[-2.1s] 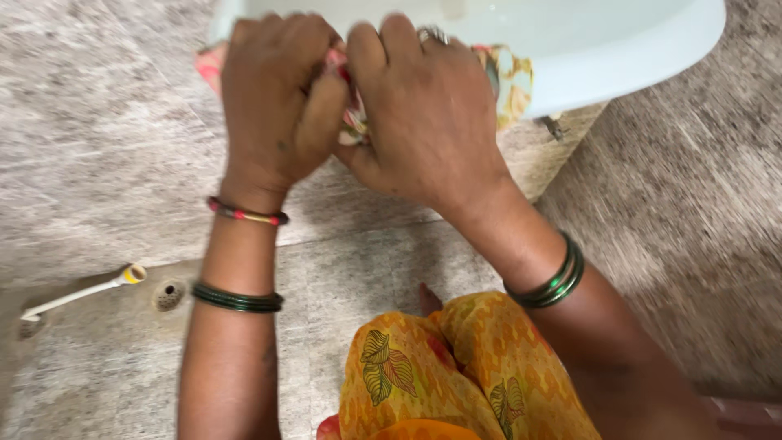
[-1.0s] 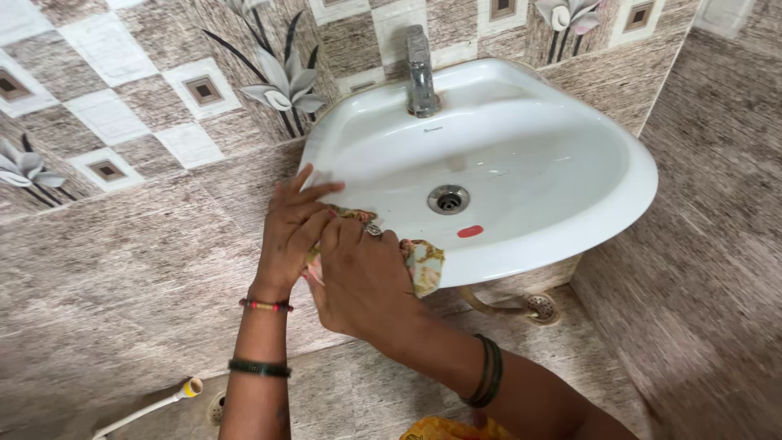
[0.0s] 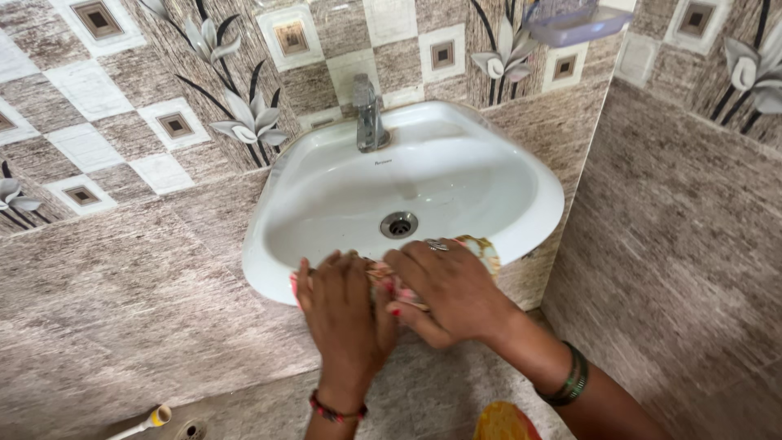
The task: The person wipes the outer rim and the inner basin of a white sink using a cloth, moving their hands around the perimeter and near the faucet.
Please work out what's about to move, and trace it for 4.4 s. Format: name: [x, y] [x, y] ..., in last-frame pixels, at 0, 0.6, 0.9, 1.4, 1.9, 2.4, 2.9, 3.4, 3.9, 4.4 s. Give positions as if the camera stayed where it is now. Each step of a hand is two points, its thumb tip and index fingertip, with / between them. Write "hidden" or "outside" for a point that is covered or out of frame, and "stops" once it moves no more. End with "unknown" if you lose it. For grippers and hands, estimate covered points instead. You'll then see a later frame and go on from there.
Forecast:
floral patterned cloth: [391, 279] [513, 220] [528, 199] [508, 226] [365, 276] [311, 265] [345, 274] [440, 276] [483, 251] [475, 243]
left hand: [381, 286]/[363, 261] [544, 244]/[503, 217] [573, 211]/[532, 210] [522, 253]/[494, 241] [348, 284]/[345, 264] [265, 260]/[287, 243] [350, 272]/[325, 258] [465, 309]/[417, 255] [482, 295]/[469, 219] [466, 260]/[461, 239]
right hand: [398, 305]/[393, 261] [548, 219]/[523, 202] [572, 188]/[542, 180] [536, 222]/[524, 211] [378, 267]/[385, 245] [289, 278]/[309, 257] [356, 288]/[360, 264] [450, 272]/[447, 247] [487, 251]/[483, 235] [478, 241]/[472, 228]

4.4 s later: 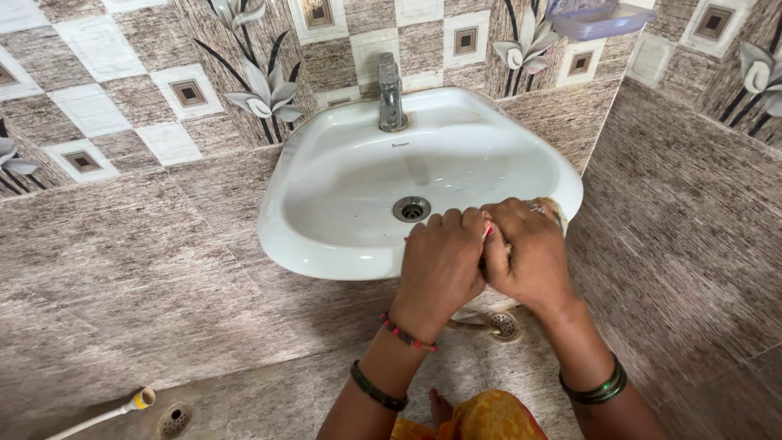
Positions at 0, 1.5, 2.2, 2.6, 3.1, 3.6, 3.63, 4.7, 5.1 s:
floral patterned cloth: [487, 232] [420, 256] [520, 231] [553, 222] [550, 221] [507, 250] [502, 251] [369, 270] [400, 271]
left hand: [477, 249]/[474, 228] [418, 283]/[405, 248] [512, 257]/[498, 230] [536, 248]/[526, 213] [533, 228]/[528, 210] [493, 256]/[490, 232] [487, 258]/[484, 233] [365, 279]/[359, 244] [395, 290]/[393, 261]
right hand: [492, 229]/[485, 217] [430, 263]/[426, 237] [533, 230]/[517, 208] [567, 217]/[540, 198] [574, 206]/[548, 202] [529, 241]/[515, 226] [523, 244]/[509, 228] [373, 278]/[379, 254] [406, 280]/[407, 254]

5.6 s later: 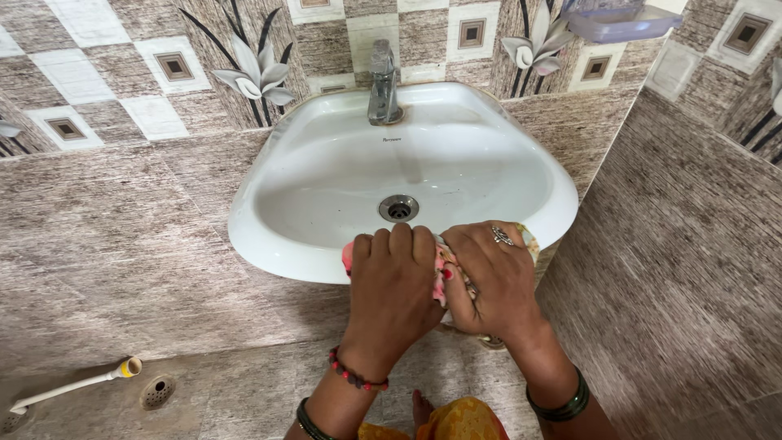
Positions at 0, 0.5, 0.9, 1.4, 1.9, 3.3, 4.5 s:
floral patterned cloth: [441, 260] [442, 259] [445, 261] [389, 263] [322, 262] [503, 246] [493, 256]
left hand: [432, 271]/[424, 258] [438, 268]/[424, 235] [438, 296]/[428, 239] [389, 289]/[376, 246] [330, 267]/[318, 233] [486, 273]/[478, 244] [483, 278]/[466, 248]
right hand: [453, 268]/[449, 236] [454, 266]/[452, 232] [458, 259]/[454, 237] [398, 260]/[403, 239] [321, 264]/[334, 249] [520, 245]/[507, 226] [483, 253]/[493, 238]

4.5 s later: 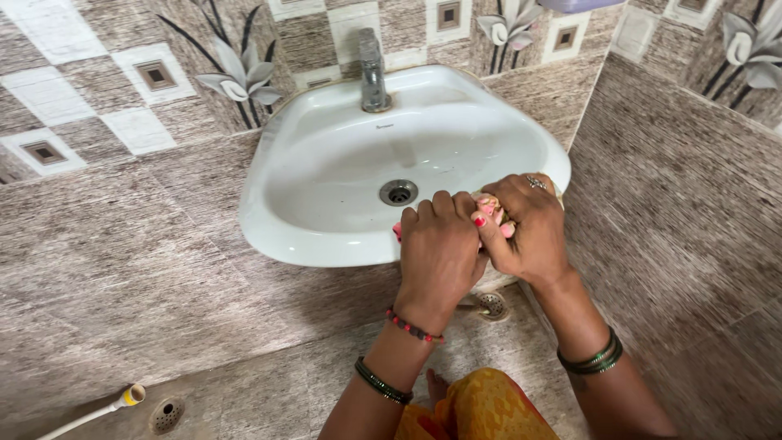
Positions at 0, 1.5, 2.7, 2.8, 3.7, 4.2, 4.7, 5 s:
floral patterned cloth: [486, 216] [320, 237] [436, 229] [450, 226] [508, 199] [494, 213] [391, 233] [334, 245]
left hand: [478, 240]/[460, 213] [324, 249]/[309, 209] [435, 249]/[419, 222] [446, 244]/[432, 221] [498, 220]/[486, 200] [481, 247]/[468, 206] [396, 248]/[374, 212] [331, 246]/[326, 236]
right hand: [478, 214]/[484, 200] [316, 250]/[333, 234] [439, 238]/[440, 206] [454, 232]/[453, 203] [512, 194]/[504, 179] [492, 207]/[493, 190] [392, 244]/[401, 211] [325, 242]/[345, 233]

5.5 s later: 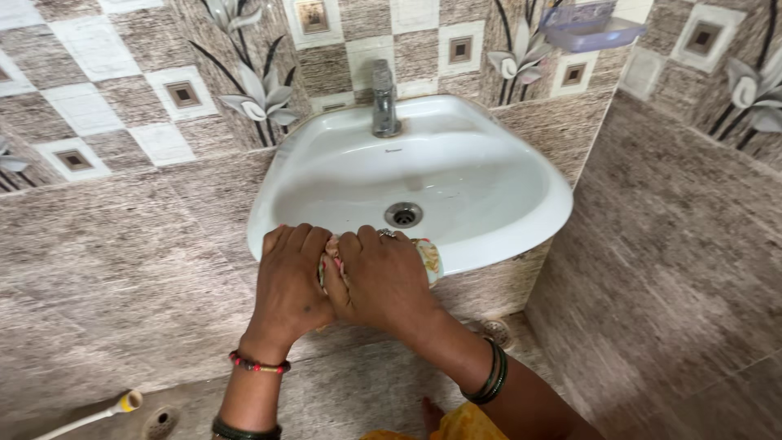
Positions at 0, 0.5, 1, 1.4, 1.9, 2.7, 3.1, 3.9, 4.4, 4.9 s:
floral patterned cloth: [336, 259] [484, 238] [567, 208] [559, 203] [524, 223] [397, 256] [316, 257] [373, 257] [460, 250] [508, 236]
left hand: [332, 268]/[333, 248] [481, 269]/[462, 235] [547, 226]/[538, 212] [541, 221]/[537, 206] [508, 258]/[501, 221] [403, 281]/[383, 241] [327, 278]/[316, 235] [367, 286]/[362, 242] [447, 288]/[437, 247] [494, 272]/[483, 235]
right hand: [329, 262]/[349, 257] [499, 235]/[488, 216] [576, 203]/[548, 187] [570, 197]/[546, 186] [532, 218]/[526, 205] [396, 250]/[404, 237] [307, 259]/[330, 236] [372, 278]/[387, 257] [464, 260]/[462, 231] [509, 244]/[507, 217]

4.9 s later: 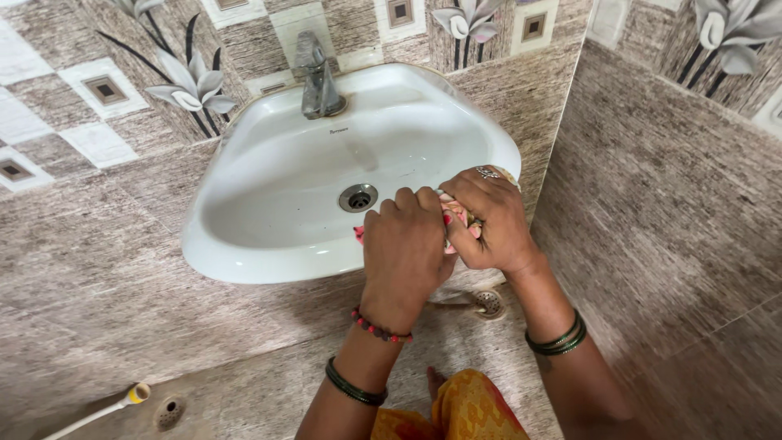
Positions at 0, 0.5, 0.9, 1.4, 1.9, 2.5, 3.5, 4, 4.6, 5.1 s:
floral patterned cloth: [451, 214] [465, 215] [446, 225] [367, 243] [273, 252] [301, 257] [474, 215] [465, 212] [406, 221] [288, 244]
left hand: [444, 251]/[426, 214] [459, 253]/[440, 206] [442, 265]/[427, 214] [374, 271]/[347, 225] [297, 265]/[263, 229] [317, 286]/[295, 239] [456, 249]/[447, 202] [454, 241]/[444, 202] [402, 259]/[387, 215] [296, 255]/[277, 225]
right hand: [450, 223]/[446, 194] [466, 211]/[463, 193] [444, 225]/[445, 206] [369, 250]/[374, 222] [271, 252]/[287, 227] [285, 268]/[302, 241] [463, 227]/[461, 195] [467, 220]/[459, 193] [401, 227]/[401, 201] [282, 245]/[302, 228]

